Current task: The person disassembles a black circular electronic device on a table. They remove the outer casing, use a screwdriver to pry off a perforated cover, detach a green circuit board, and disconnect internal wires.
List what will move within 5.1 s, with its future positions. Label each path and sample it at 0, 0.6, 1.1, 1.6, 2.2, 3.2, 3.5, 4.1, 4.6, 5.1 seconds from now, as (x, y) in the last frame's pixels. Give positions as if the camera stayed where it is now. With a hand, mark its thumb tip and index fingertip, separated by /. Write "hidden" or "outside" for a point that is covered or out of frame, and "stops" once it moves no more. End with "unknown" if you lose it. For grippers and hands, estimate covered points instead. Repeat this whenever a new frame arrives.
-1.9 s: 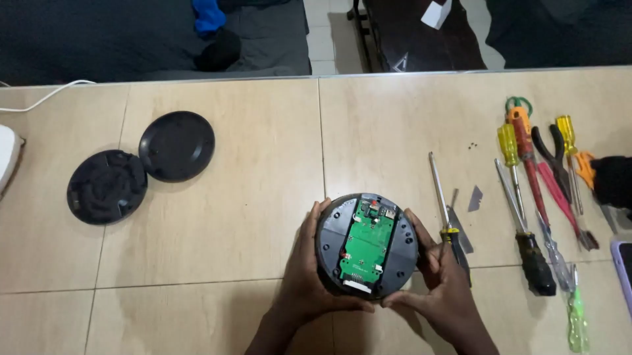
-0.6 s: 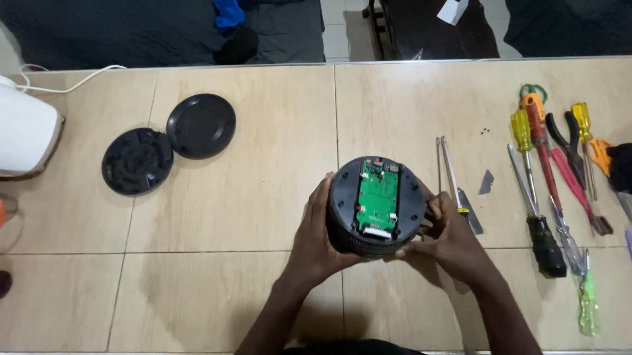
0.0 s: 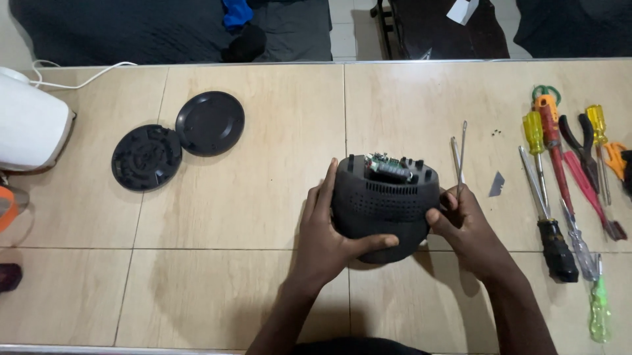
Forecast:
black round speaker body with green circuit board: (386, 197) (388, 198) (388, 200) (389, 203) (369, 229) (382, 218) (382, 213) (386, 215) (381, 215) (373, 223)
black fabric sleeve: (385, 235) (383, 234) (386, 234) (380, 242) (347, 278) (365, 177) (358, 182) (377, 165) (351, 168) (343, 178)
thin metal pry rod: (462, 160) (462, 166) (464, 167) (467, 173) (453, 199) (478, 194) (478, 197) (412, 250) (436, 219) (415, 215)
left hand: (396, 247)/(330, 158) (381, 234)/(332, 159) (358, 220)/(330, 166) (387, 267)/(328, 171) (304, 215)/(340, 200) (383, 261)/(326, 217) (359, 277)/(327, 216) (378, 190)/(384, 158) (341, 176)/(350, 168) (344, 179)/(347, 182)
right hand: (426, 207)/(450, 210) (432, 203)/(444, 213) (436, 205)/(445, 214) (434, 217)/(448, 219) (402, 275)/(419, 233) (361, 248)/(426, 198) (358, 250)/(425, 193) (342, 251)/(405, 230) (358, 278)/(436, 168) (360, 282)/(417, 183)

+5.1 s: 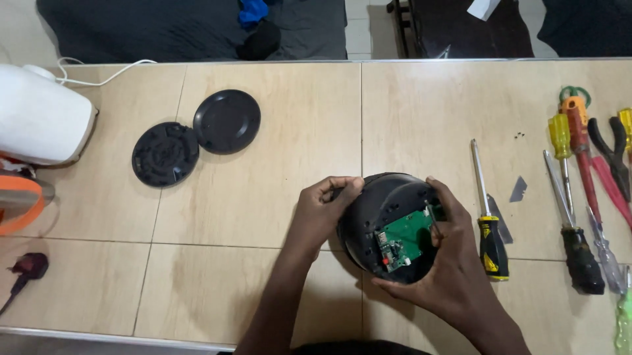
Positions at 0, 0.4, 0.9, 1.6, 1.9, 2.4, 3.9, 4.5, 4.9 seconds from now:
black round speaker body with green circuit board: (390, 228) (387, 235) (385, 238) (416, 246) (433, 230) (450, 225) (442, 232) (434, 214) (423, 206)
black fabric sleeve: (360, 182) (347, 198) (347, 196) (363, 201) (354, 220) (261, 194) (227, 191) stops
thin metal pry rod: (433, 222) (425, 230) (417, 235) (503, 233) (551, 231) (544, 209) hidden hidden hidden
left hand: (361, 182)/(364, 185) (351, 188)/(355, 199) (358, 175)/(372, 193) (384, 183)/(377, 203) (345, 178)/(347, 197) (235, 188)/(225, 181) (420, 276)/(397, 191) (396, 229)/(393, 187) (371, 213)/(372, 174)
right hand: (375, 287)/(437, 190) (373, 291)/(419, 220) (372, 291)/(418, 236) (399, 299)/(461, 258) (418, 283)/(497, 205) (479, 264)/(495, 235) (491, 237)/(454, 207) (474, 208)/(433, 184) (484, 204)/(437, 183)

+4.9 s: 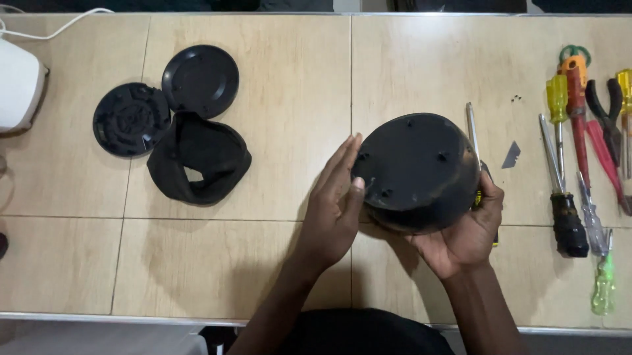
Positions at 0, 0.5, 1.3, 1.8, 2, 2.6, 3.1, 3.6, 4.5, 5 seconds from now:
black round speaker body with green circuit board: (417, 173) (419, 172) (386, 159) (385, 161) (388, 154) (389, 151) (393, 151) (388, 150) (388, 144) (383, 144)
thin metal pry rod: hidden (493, 146) (483, 149) (479, 148) (490, 137) (491, 127) (473, 147) (522, 125) (492, 129) (483, 124)
left hand: (360, 181)/(362, 138) (393, 183)/(383, 131) (354, 166)/(335, 121) (332, 139)/(348, 126) (342, 127)/(362, 132) (341, 127)/(341, 150) (390, 198)/(399, 100) (396, 104)/(401, 115) (424, 80)/(407, 120) (402, 84)/(387, 121)
right hand: (483, 168)/(432, 148) (459, 163)/(421, 146) (390, 224)/(433, 197) (375, 218)/(434, 175) (381, 209)/(450, 181) (387, 204)/(454, 174) (395, 204)/(444, 180) (411, 186)/(470, 166) (441, 154)/(467, 177) (424, 163)/(457, 182)

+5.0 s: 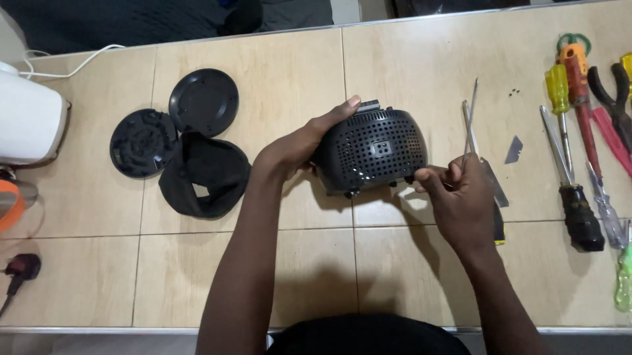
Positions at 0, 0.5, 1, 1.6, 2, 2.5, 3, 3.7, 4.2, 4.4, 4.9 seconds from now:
black round speaker body with green circuit board: (371, 150) (365, 152) (351, 154) (334, 153) (334, 156) (341, 165) (349, 158) (353, 153) stops
thin metal pry rod: (470, 123) (456, 138) (435, 138) (426, 195) (397, 201) (370, 192) (471, 177) (485, 199) (458, 188) (454, 189) (445, 214)
left hand: (376, 94)/(374, 128) (348, 102)/(356, 103) (356, 194)/(335, 105) (334, 191)/(311, 120) (335, 196)/(311, 122) (328, 201)/(316, 133) (351, 196)/(328, 124) (368, 190)/(333, 119) (355, 189)/(323, 121) stops
right hand: (415, 165)/(450, 182) (390, 185)/(438, 194) (391, 183)/(427, 197) (428, 214)/(412, 195) (402, 218)/(388, 181) (374, 206)/(365, 184) (472, 168)/(449, 203) (434, 186)/(428, 177) (401, 180)/(397, 178) (398, 177)/(389, 172) (390, 181)/(379, 182)

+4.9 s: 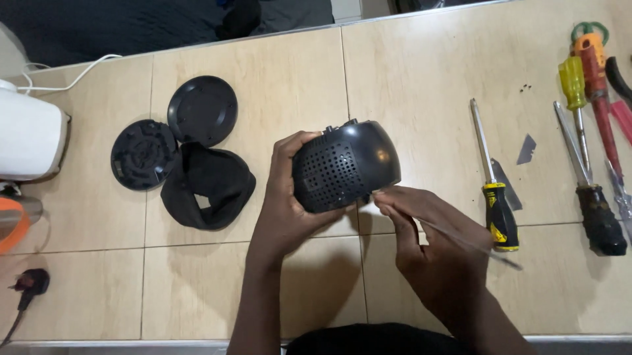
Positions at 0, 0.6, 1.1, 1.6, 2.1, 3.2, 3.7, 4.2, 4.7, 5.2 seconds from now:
black round speaker body with green circuit board: (346, 166) (342, 168) (360, 151) (364, 141) (364, 144) (353, 147) (350, 152) (352, 155) stops
thin metal pry rod: (450, 234) (435, 263) (485, 200) (470, 170) (468, 156) (478, 148) (480, 148) (459, 160) (437, 204) (434, 222)
left hand: (355, 205)/(318, 136) (353, 207)/(310, 141) (373, 185)/(337, 118) (376, 178)/(347, 102) (374, 180)/(356, 104) (361, 216)/(339, 109) (362, 208)/(340, 110) (355, 210)/(337, 124) (358, 211)/(340, 123) (355, 215)/(333, 128)
right hand: (390, 198)/(379, 198) (382, 210)/(371, 204) (409, 174)/(401, 176) (391, 164)/(386, 165) (392, 165)/(388, 169) (422, 155)/(417, 156) (419, 159)/(414, 163) (406, 178)/(398, 174) (372, 198)/(367, 190) (371, 206)/(362, 204)

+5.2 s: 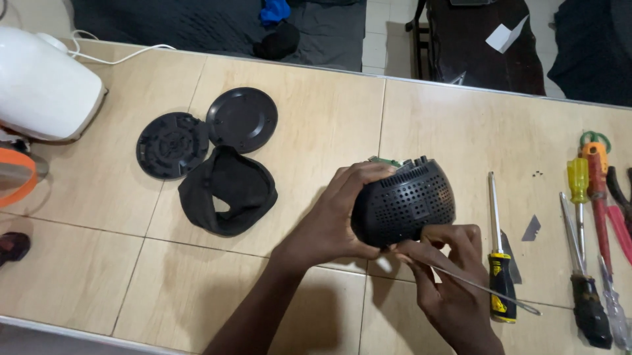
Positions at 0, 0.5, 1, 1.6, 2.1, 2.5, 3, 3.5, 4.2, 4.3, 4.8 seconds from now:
black round speaker body with green circuit board: (403, 202) (401, 204) (406, 201) (403, 199) (404, 202) (411, 216) (421, 244) (423, 255) (414, 233) (413, 231) (409, 229)
thin metal pry rod: (466, 281) (491, 267) (514, 244) (517, 223) (523, 213) (533, 230) (534, 268) (529, 264) (481, 244) (477, 243) (481, 252)
left hand: (394, 257)/(394, 173) (394, 259)/(388, 176) (390, 251)/(397, 171) (385, 247)/(391, 170) (388, 250)/(387, 176) (389, 266)/(396, 203) (405, 267)/(434, 270) (413, 287)/(428, 287) (366, 247)/(387, 223) (356, 239)/(386, 216) (371, 278)/(371, 196)
right hand: (404, 251)/(397, 248) (424, 247)/(413, 243) (441, 235)/(432, 235) (448, 227)/(440, 223) (465, 223)/(457, 223) (477, 235)/(465, 231) (480, 270)/(479, 263) (479, 276)/(470, 275) (463, 274)/(451, 271) stops

